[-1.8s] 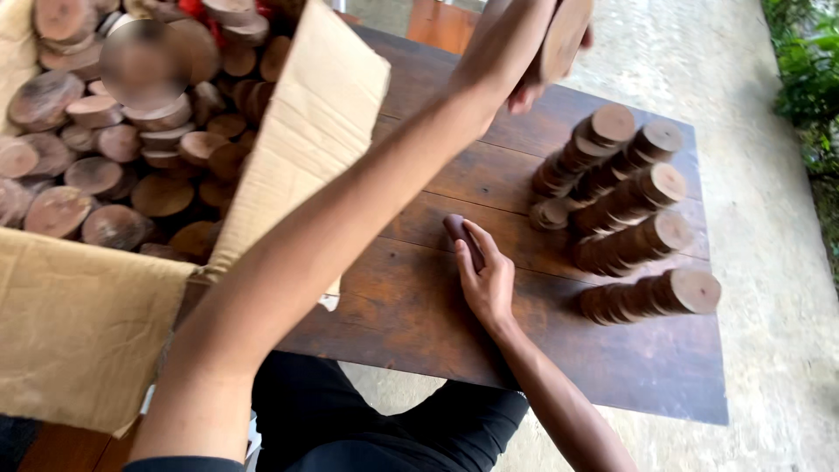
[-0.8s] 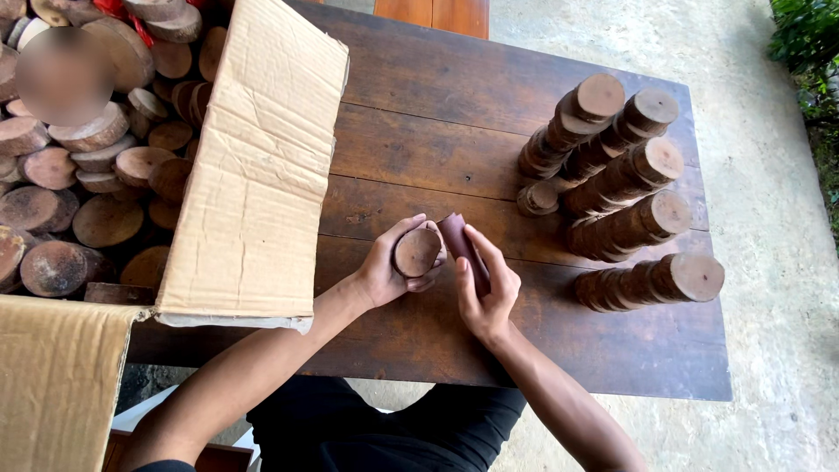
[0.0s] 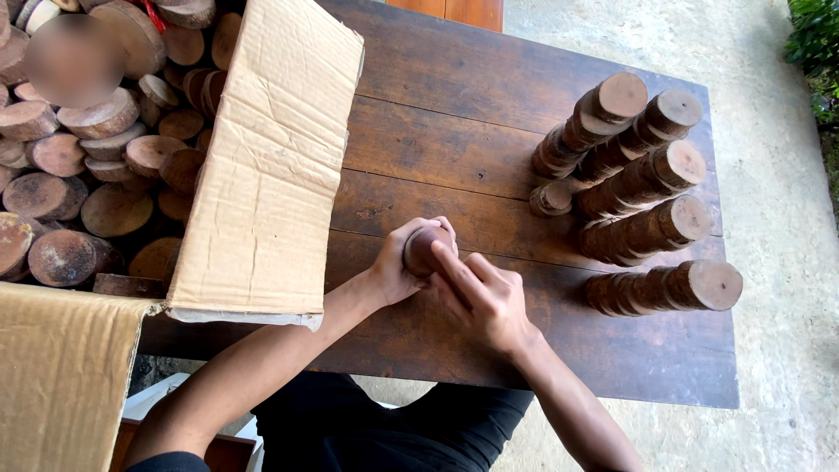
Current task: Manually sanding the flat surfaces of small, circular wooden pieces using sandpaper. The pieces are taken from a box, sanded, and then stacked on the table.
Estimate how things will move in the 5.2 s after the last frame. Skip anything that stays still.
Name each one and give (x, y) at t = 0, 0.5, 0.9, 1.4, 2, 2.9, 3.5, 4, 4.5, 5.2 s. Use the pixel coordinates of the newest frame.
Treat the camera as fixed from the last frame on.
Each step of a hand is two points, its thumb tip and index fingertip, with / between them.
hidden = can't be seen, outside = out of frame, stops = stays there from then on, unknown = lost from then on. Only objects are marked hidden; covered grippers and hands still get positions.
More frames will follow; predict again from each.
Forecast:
folded maroon sandpaper: (439, 262) (436, 263) (433, 263) (421, 269) (423, 268) (416, 271) (439, 253) (446, 248) (446, 248) (434, 263)
right hand: (447, 272)/(438, 243) (444, 279)/(436, 255) (443, 274)/(434, 248) (433, 284)/(425, 260) (432, 283)/(422, 261) (428, 292)/(419, 269) (442, 277)/(435, 253) (451, 272)/(442, 248) (451, 273)/(443, 246) (450, 279)/(441, 253)

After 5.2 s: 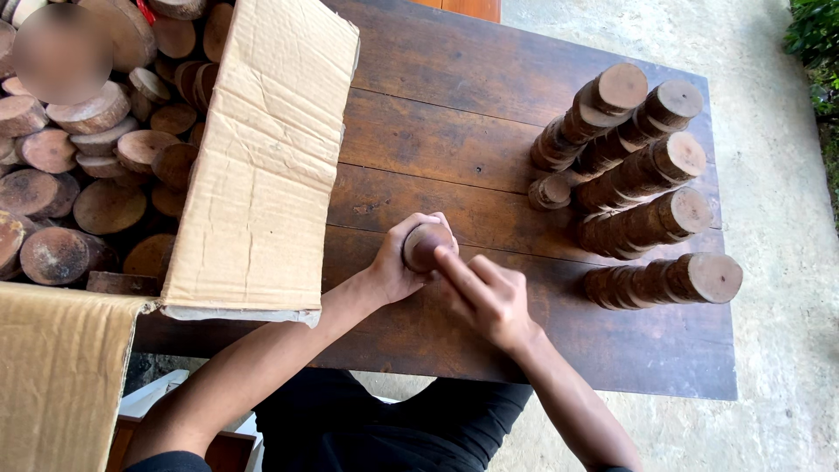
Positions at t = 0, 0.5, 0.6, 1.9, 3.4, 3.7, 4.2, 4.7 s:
folded maroon sandpaper: (435, 260) (428, 269) (422, 273) (432, 270) (457, 249) (427, 272) (431, 263) (434, 256)
right hand: (451, 275)/(442, 249) (446, 283)/(435, 260) (442, 289)/(430, 268) (449, 288)/(439, 266) (460, 273)/(452, 246) (444, 291)/(434, 271) (441, 288)/(431, 266) (440, 285)/(429, 262)

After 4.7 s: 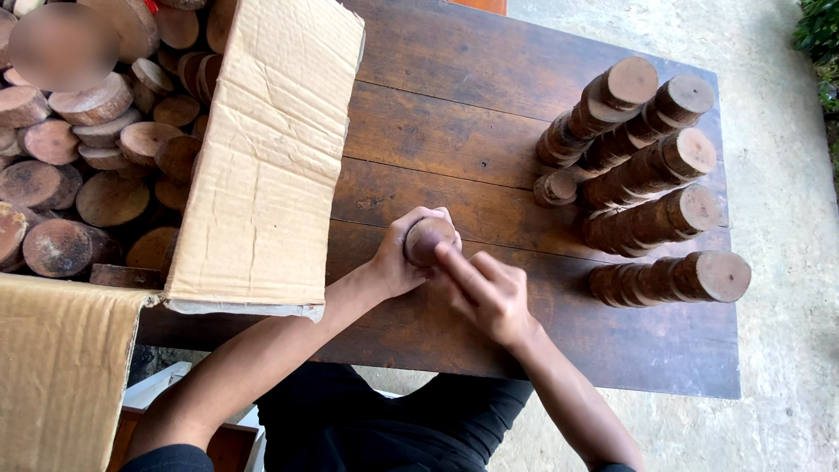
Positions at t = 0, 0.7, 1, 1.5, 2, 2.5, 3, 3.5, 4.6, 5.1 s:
folded maroon sandpaper: (439, 252) (440, 246) (448, 236) (451, 234) (447, 234) (441, 234) (431, 247) (423, 254) (482, 234) (480, 226)
round wooden disc: (427, 240) (425, 241) (426, 243) (428, 244) (427, 245) (426, 244) (428, 242) (433, 239) (443, 230) (508, 212)
left hand: (439, 210)/(444, 233) (440, 213)/(444, 228) (439, 215)/(445, 230) (439, 214)/(445, 233) (440, 215)/(446, 234) (437, 214)/(444, 233) (441, 216)/(446, 233) (441, 214)/(447, 234) (437, 196)/(457, 220) (528, 239)/(514, 200)
right hand: (445, 281)/(434, 258) (454, 263)/(450, 235) (454, 262)/(446, 236) (455, 256)/(449, 226) (454, 254)/(447, 225) (451, 253)/(447, 223) (444, 265)/(435, 237) (440, 271)/(431, 249) (479, 241)/(479, 210) (463, 248)/(472, 244)

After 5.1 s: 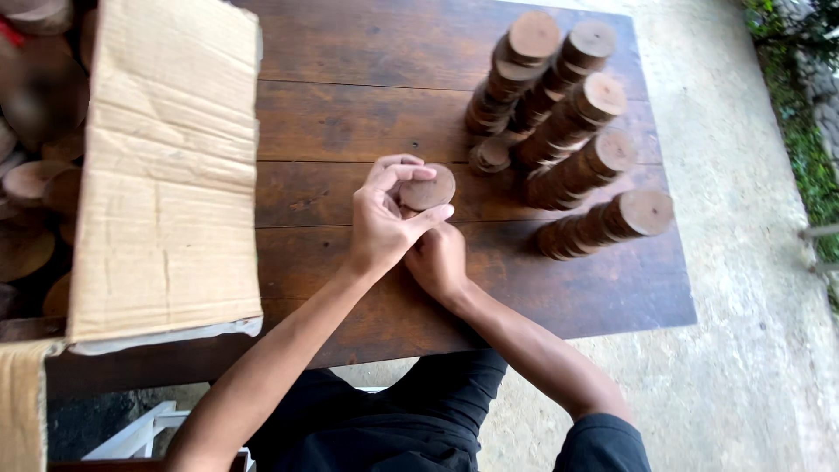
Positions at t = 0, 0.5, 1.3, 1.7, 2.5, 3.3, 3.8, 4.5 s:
folded maroon sandpaper: (402, 208) (402, 201) (376, 206) (372, 221) (368, 224) (370, 220) (371, 222) (388, 215)
round wooden disc: (427, 189) (516, 140) (498, 147) stops
round wooden disc: (37, 180) (37, 180) (37, 180) (37, 180) (29, 182) outside outside (452, 47)
left hand: (451, 211)/(430, 175) (522, 158)/(513, 141) (476, 209)/(465, 176) outside/(266, 430) outside outside outside outside/(479, 86)
right hand: (402, 232)/(410, 227) (407, 228)/(411, 229) (366, 236)/(371, 218) (373, 229)/(371, 205) (370, 231)/(367, 206) (372, 227)/(370, 202) (372, 230)/(370, 203) (392, 233)/(389, 202)

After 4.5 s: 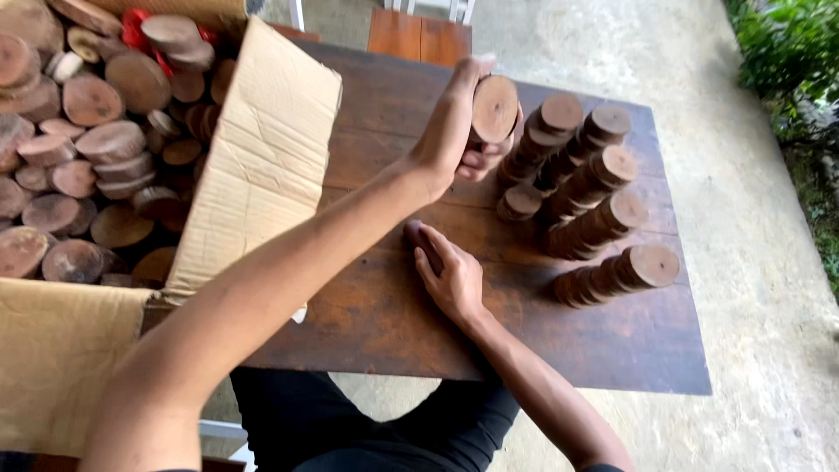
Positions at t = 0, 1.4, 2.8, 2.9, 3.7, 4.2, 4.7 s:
folded maroon sandpaper: (421, 241) (411, 255) (391, 264) (398, 256) (382, 265) (389, 260) (397, 254)
round wooden disc: (493, 109) (399, 258) stops
left hand: (487, 72)/(510, 136) (396, 235)/(414, 251) stops
right hand: (422, 257)/(423, 230) (407, 272)/(405, 242) (400, 280)/(393, 255) (403, 274)/(397, 250) (396, 283)/(388, 260) (400, 277)/(393, 254) (406, 274)/(400, 250)

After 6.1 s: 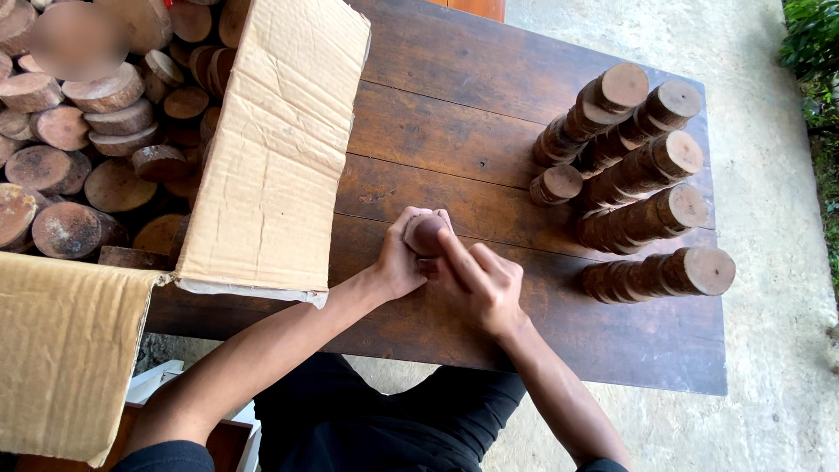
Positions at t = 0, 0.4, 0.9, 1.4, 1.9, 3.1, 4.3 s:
folded maroon sandpaper: (435, 243) (424, 252) (429, 253) (445, 242) (436, 258) (453, 254) (463, 249)
round wooden disc: (425, 233) (426, 234) (425, 233) (424, 234) (425, 233) (423, 233) (377, 249)
left hand: (428, 209)/(444, 233) (427, 209)/(440, 232) (427, 209)/(440, 231) (426, 210)/(441, 231) (426, 205)/(444, 226) (420, 205)/(437, 227) (361, 211)/(413, 241)
right hand: (442, 265)/(434, 243) (439, 271)/(432, 249) (440, 274)/(435, 252) (447, 270)/(444, 245) (445, 272)/(438, 251) (454, 261)/(449, 237) (459, 254)/(465, 227)

